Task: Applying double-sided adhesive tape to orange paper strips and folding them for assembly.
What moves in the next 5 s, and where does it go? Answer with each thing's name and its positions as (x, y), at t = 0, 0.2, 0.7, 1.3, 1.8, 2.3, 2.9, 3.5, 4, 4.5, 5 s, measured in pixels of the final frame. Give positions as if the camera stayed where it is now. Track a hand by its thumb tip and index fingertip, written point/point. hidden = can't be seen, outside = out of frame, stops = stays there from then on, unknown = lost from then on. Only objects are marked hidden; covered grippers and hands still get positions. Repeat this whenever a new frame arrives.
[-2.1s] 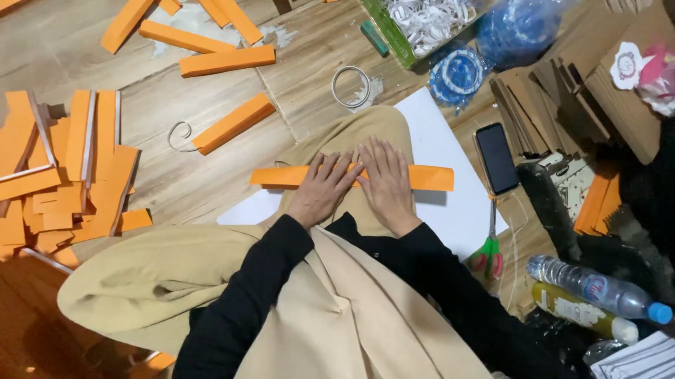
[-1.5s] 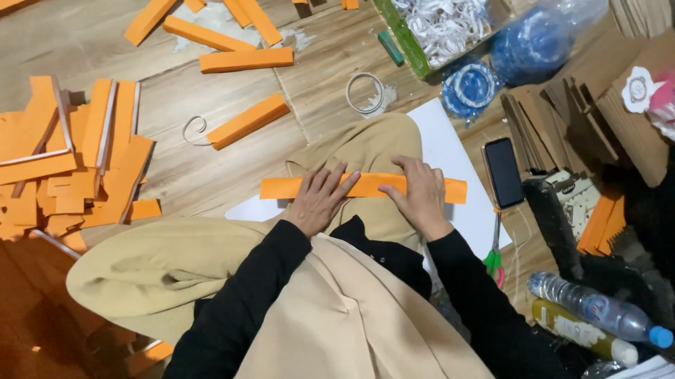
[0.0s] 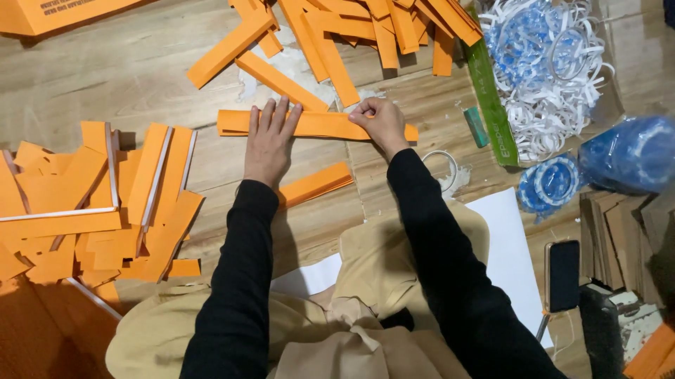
long orange paper strip: (316, 125) (317, 125) (302, 186) (243, 232) (250, 229) (249, 223) (287, 247) (295, 231) (260, 202) (327, 205) (327, 216)
left hand: (295, 133)/(301, 106) (294, 134)/(300, 106) (261, 201)/(191, 196) (256, 249)/(282, 223) (285, 247)/(288, 255) (281, 239)/(282, 243) (320, 236)/(310, 231) (304, 247)/(289, 239) (302, 206)/(295, 208) (322, 214)/(325, 217) (314, 228)/(315, 231)
right hand: (349, 119)/(355, 114) (349, 119)/(354, 114) (379, 193)/(380, 187) (326, 265)/(332, 254) (328, 265)/(333, 255) (331, 253)/(329, 250) (345, 231)/(333, 229) (388, 197)/(380, 193) (360, 219)/(349, 220) (347, 217)/(350, 216) (336, 224)/(345, 223)

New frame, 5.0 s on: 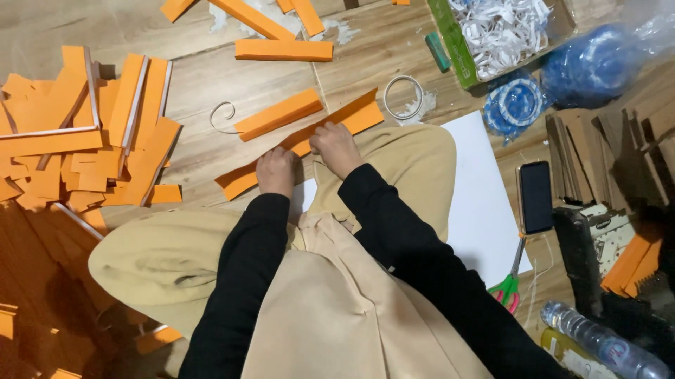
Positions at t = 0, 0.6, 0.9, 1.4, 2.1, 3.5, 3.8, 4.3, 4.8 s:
long orange paper strip: (301, 143) (298, 141) (289, 120) (233, 59) (229, 136) (251, 131) (247, 135) (235, 138) (323, 117)
left hand: (290, 157)/(291, 159) (292, 157)/(290, 159) (274, 135)/(270, 137) (282, 131)/(283, 133) (251, 150)/(218, 109) (243, 122)/(245, 123) (230, 138)/(240, 123) (239, 138)/(232, 136) (256, 138)/(253, 130)
right hand: (310, 150)/(318, 148) (310, 145)/(323, 148) (320, 123)/(330, 100) (278, 137)/(293, 96) (270, 153)/(259, 117) (325, 132)/(337, 104) (306, 137)/(309, 110) (315, 150)/(350, 103) (345, 112)/(357, 99)

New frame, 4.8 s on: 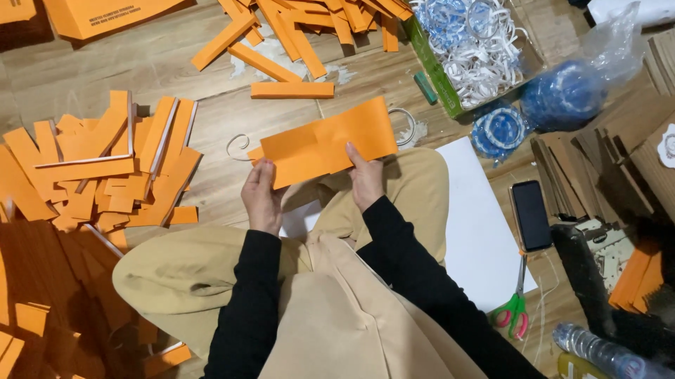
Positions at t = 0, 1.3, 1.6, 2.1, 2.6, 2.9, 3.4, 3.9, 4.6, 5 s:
long orange paper strip: (327, 144) (186, 144) (110, 167) (126, 164) (136, 166) (144, 168) (151, 168) stops
left hand: (269, 162)/(266, 157) (183, 147)/(170, 142) (107, 170)/(98, 172) (127, 167)/(111, 167) (136, 170)/(119, 168) (148, 171)/(130, 168) stops
right hand: (346, 139)/(356, 130) (299, 202)/(291, 170) (301, 212)/(296, 186) (301, 211)/(298, 191) (303, 210)/(297, 193) (230, 224)/(195, 199) (207, 220)/(163, 204) (228, 177)/(194, 151) (237, 188)/(222, 175) (264, 228)/(253, 222)

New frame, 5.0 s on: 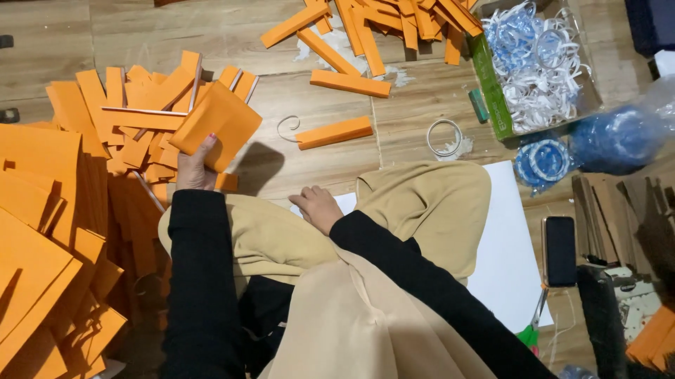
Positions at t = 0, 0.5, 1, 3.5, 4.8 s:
long orange paper strip: (217, 125) (210, 129) (211, 124) (204, 129) (206, 134)
left hand: (215, 130)/(200, 123) (199, 125)/(193, 127) (198, 121)/(192, 125) (189, 126)/(181, 123) (189, 124)/(179, 132)
right hand: (300, 207)/(291, 199) outside outside outside (464, 90)/(465, 94)

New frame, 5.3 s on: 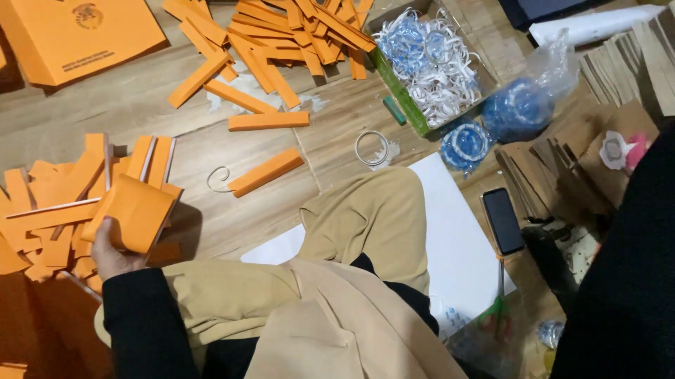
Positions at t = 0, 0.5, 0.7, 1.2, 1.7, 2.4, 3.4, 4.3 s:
long orange paper strip: (131, 213) (130, 215) (131, 217) (132, 219) (248, 240) outside hidden (543, 120)
left hand: (110, 218)/(110, 210) (107, 219)/(105, 217) (111, 221)/(105, 222) (111, 220)/(106, 220) (244, 232)/(238, 224) (188, 206)/(198, 193) (263, 216)/(252, 182) (287, 216)/(266, 187)

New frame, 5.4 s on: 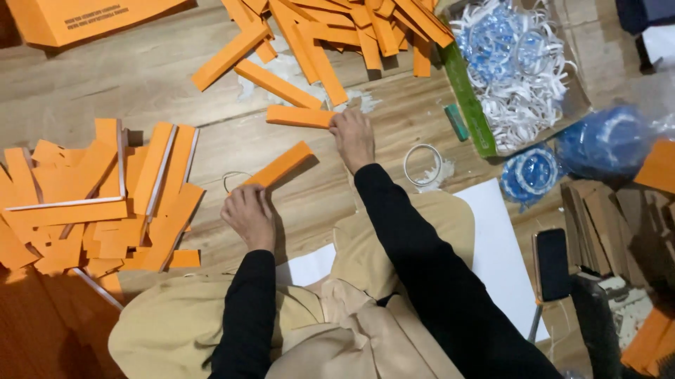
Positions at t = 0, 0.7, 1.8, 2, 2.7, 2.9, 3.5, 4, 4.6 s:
short folded orange strip: (309, 118) (370, 102) stops
short folded orange strip: (274, 171) (285, 158) (247, 146) (256, 141) (261, 137) stops
short folded orange strip: hidden hidden hidden hidden (225, 107) (253, 131) (305, 202) stops
left hand: (265, 193)/(262, 193) (271, 174)/(259, 164) (232, 170)/(226, 165) (239, 164)/(234, 158) (214, 140)/(209, 139) (218, 158)/(217, 148) (326, 242)/(311, 213) (333, 245)/(310, 212) (307, 218)/(291, 204)
right hand: (331, 129)/(335, 127) (340, 132)/(343, 115) (389, 159)/(392, 149) (384, 158)/(388, 148) (422, 146)/(434, 136) (430, 156)/(445, 145) (421, 161)/(421, 149) (326, 228)/(313, 208) (326, 219)/(333, 196)

